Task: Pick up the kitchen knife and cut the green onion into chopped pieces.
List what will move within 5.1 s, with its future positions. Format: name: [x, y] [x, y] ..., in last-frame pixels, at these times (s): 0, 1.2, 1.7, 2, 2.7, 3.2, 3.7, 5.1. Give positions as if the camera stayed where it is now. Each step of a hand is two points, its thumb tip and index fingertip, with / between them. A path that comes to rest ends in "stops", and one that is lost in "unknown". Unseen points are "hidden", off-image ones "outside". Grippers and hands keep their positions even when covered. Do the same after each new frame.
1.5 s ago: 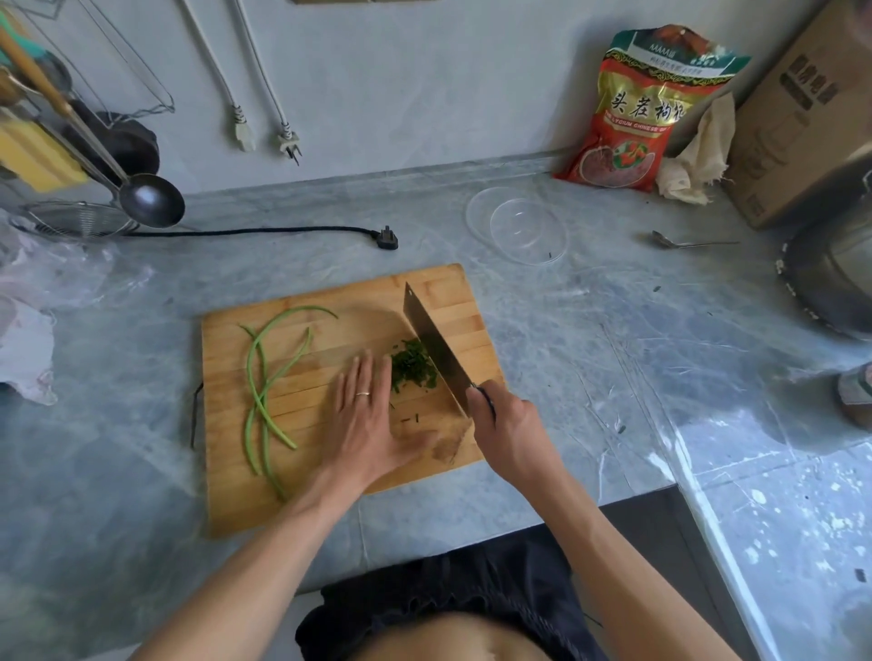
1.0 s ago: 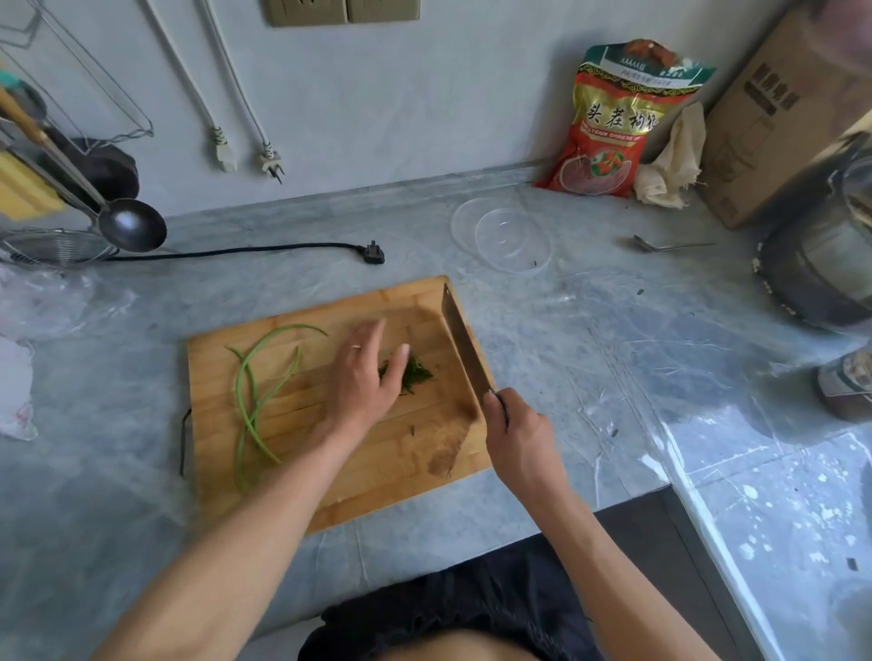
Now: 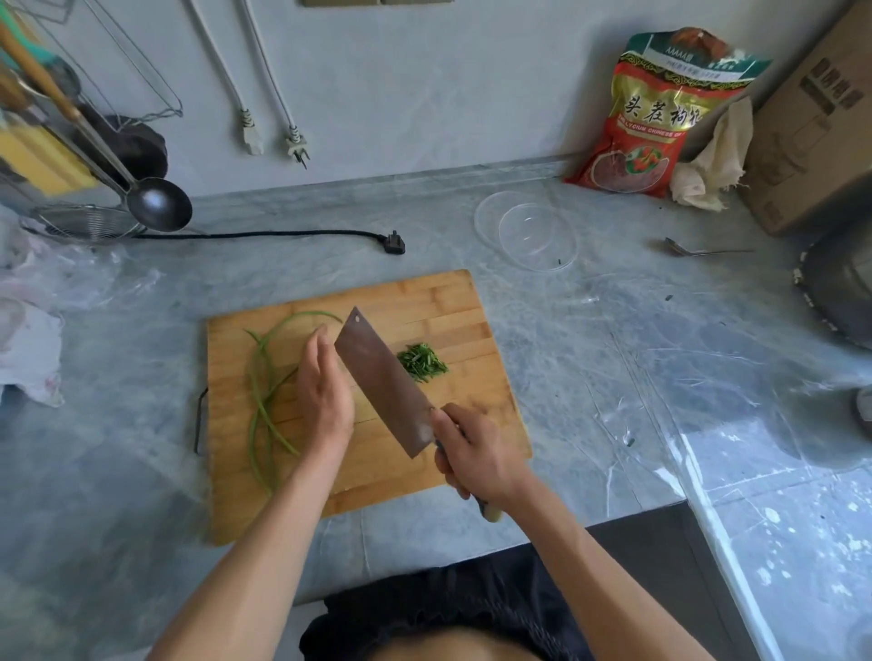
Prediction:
cleaver with blue handle: [395, 395] [438, 364] [419, 363] [487, 325] [472, 349] [477, 357] [488, 355] [478, 356]
pile of chopped dark green onion: [421, 363] [421, 363] [421, 363] [421, 363] [440, 362] [427, 357] [433, 360] [426, 358]
left hand: [320, 338]/[323, 326] [365, 364]/[348, 342] [357, 366]/[337, 343] [414, 368]/[372, 342] [464, 391]/[441, 320] [442, 384]/[421, 307] [463, 372]/[431, 321] [324, 366]/[329, 345]
right hand: [434, 409]/[443, 445] [476, 372]/[489, 404] [462, 364]/[476, 394] [512, 352]/[513, 381] [498, 378]/[502, 405] [503, 382]/[501, 411] [512, 378]/[506, 408] [508, 394]/[494, 412]

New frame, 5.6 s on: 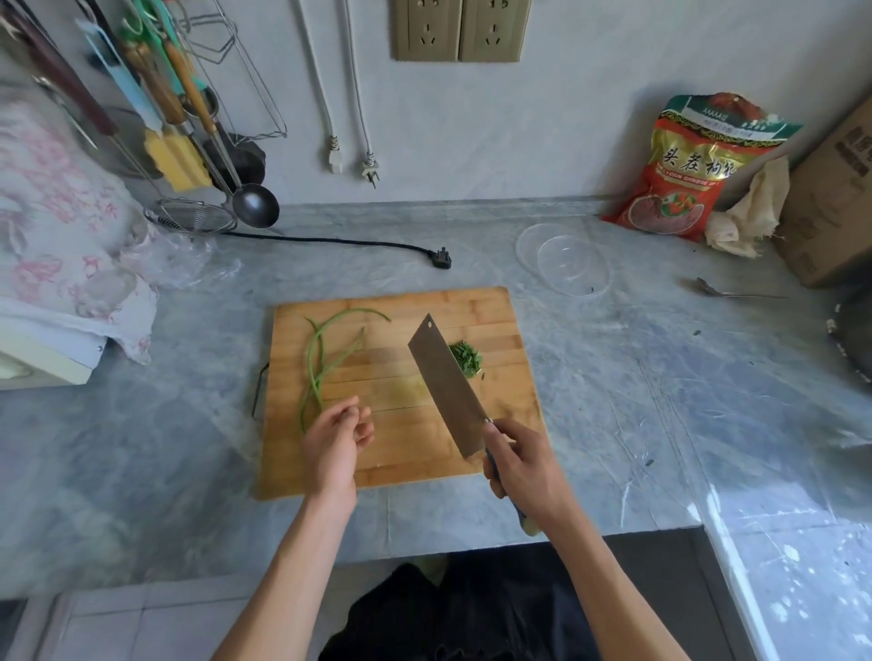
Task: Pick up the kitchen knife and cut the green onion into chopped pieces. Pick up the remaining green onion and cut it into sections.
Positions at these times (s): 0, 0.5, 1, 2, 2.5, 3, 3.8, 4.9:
cleaver with blue handle: [455, 398] [476, 389] [529, 367] [370, 359] [335, 356] [346, 361] [330, 359] [330, 359]
bunch of long green onion stalks: [315, 377] [315, 377] [315, 377] [318, 388] [309, 404] [262, 412] [283, 396] [297, 378]
left hand: [355, 413]/[356, 401] [411, 418]/[420, 410] [411, 415]/[420, 410] [287, 418]/[320, 380] [313, 406]/[314, 398] [289, 419]/[299, 405] [299, 400]/[301, 408] [299, 361]/[311, 342]
right hand: [484, 422]/[475, 444] [499, 412]/[501, 437] [506, 403]/[515, 428] [418, 397]/[410, 415] [391, 395]/[390, 396] [379, 404]/[385, 390] [350, 343]/[340, 364] [350, 351]/[357, 376]

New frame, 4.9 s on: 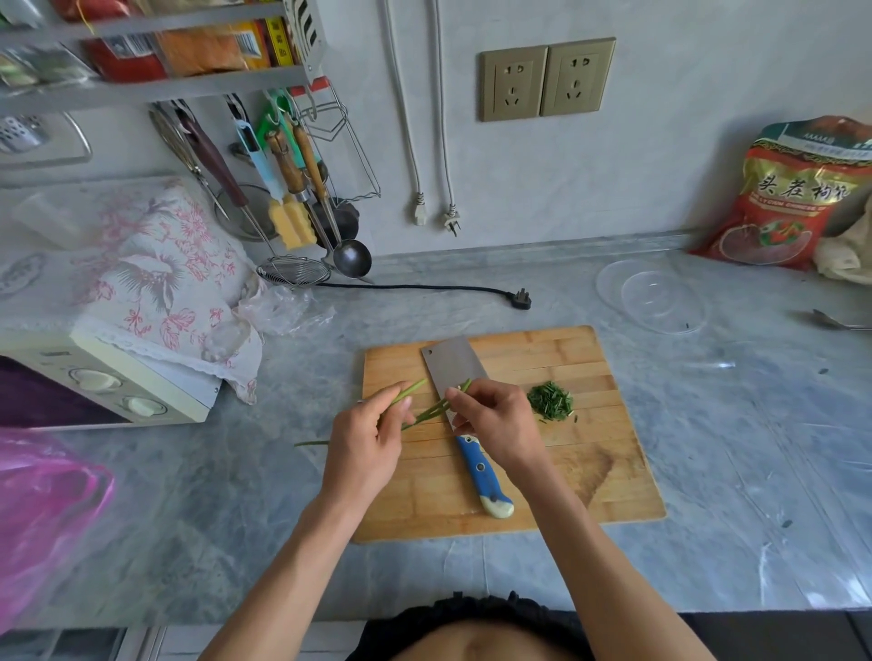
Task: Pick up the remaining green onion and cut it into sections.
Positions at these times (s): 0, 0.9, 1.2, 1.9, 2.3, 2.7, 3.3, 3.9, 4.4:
cleaver with blue handle: [461, 390] [461, 390] [461, 390] [461, 390] [461, 390] [462, 407] [447, 388] [445, 378] [438, 376]
bunch of long green onion stalks: [398, 416] [389, 429] [390, 441] [376, 445] [362, 448] [358, 458] [372, 452] [382, 448] [387, 452]
left hand: [403, 399]/[413, 381] [414, 417]/[422, 412] [419, 423]/[427, 405] [421, 430]/[422, 408] [400, 428]/[406, 437] [397, 425]/[398, 415] [411, 437]/[412, 418] [403, 435]/[414, 415] [414, 432]/[416, 420]
right hand: [449, 389]/[456, 415] [443, 406]/[444, 409] [443, 413]/[441, 413] [446, 422]/[440, 415] [438, 421]/[440, 413] [476, 470]/[490, 437] [478, 422]/[496, 458] [473, 419]/[492, 457] [468, 425]/[488, 460]

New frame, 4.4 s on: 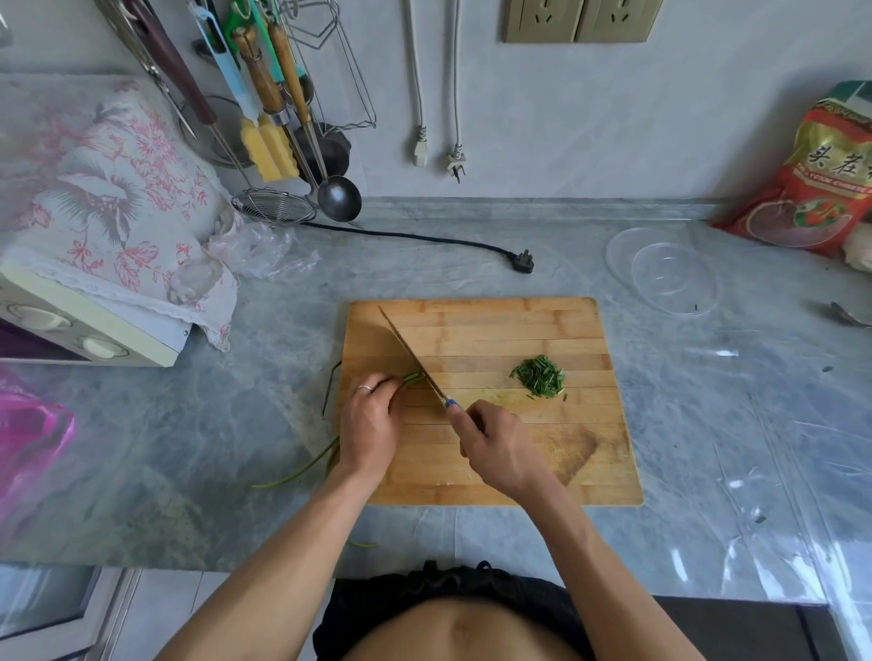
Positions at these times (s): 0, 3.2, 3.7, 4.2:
bunch of long green onion stalks: [365, 418] [401, 464] stops
right hand: [452, 401]/[470, 437] [478, 399]/[469, 405] [442, 395]/[453, 429] [446, 385]/[461, 433]

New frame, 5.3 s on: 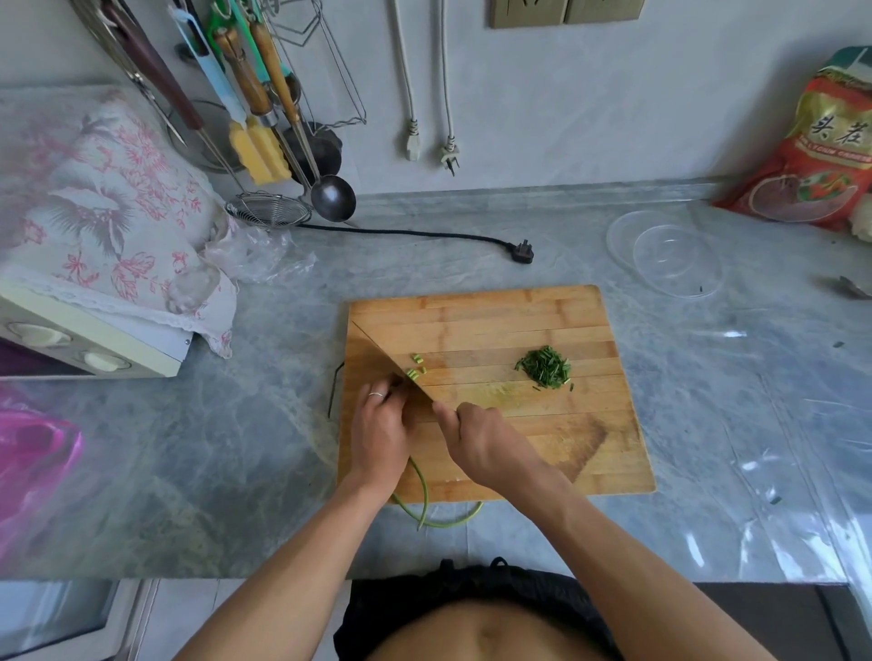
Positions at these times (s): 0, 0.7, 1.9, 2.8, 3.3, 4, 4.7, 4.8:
cleaver with blue handle: [401, 371] [428, 369] [396, 384] [408, 369] [396, 389] [398, 370] [397, 389] [397, 386]
bunch of long green onion stalks: [411, 462] [408, 460] [411, 470] [408, 473] [407, 479] [408, 482] [374, 467] [374, 467]
right hand: [438, 401]/[458, 435] [452, 378]/[459, 435] [430, 414]/[461, 445] [438, 397]/[458, 442] [437, 413]/[466, 452] [436, 388]/[434, 424] [437, 415]/[471, 456] [442, 417]/[468, 449]

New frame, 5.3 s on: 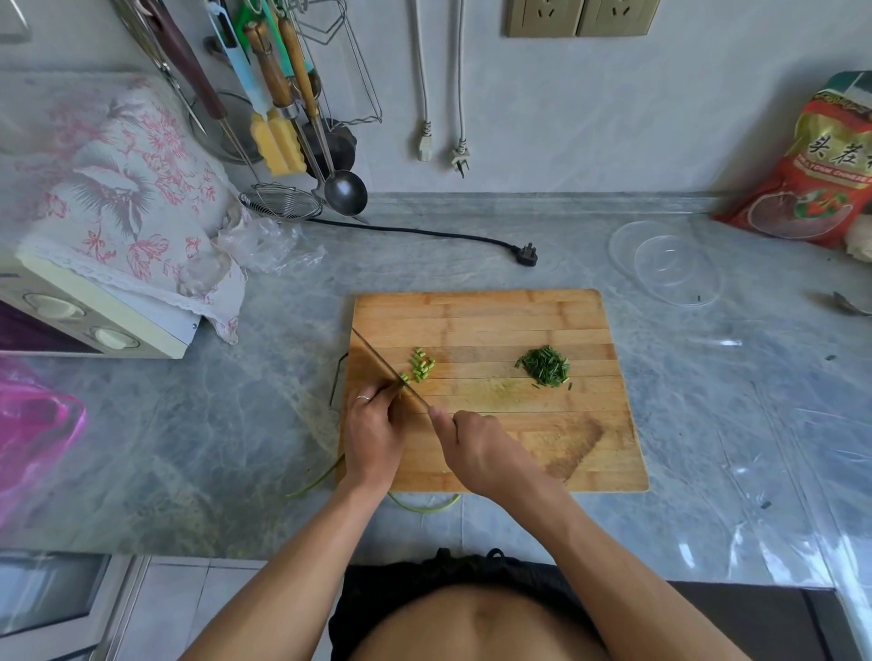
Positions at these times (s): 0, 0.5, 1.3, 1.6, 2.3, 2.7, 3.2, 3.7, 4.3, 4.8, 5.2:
bunch of long green onion stalks: [373, 457] [372, 458] [366, 456] [367, 453] [365, 458] [363, 458] [360, 450] [362, 452] [358, 457] [347, 453] [352, 451]
right hand: [428, 403]/[448, 446] [460, 388]/[430, 404] [427, 406]/[448, 442] [436, 450]/[443, 384] [436, 391]/[446, 451] [431, 407]/[446, 446] [433, 417]/[449, 450] [425, 386]/[428, 371] [428, 406]/[443, 450] [427, 425]/[453, 457] [463, 413]/[439, 411]

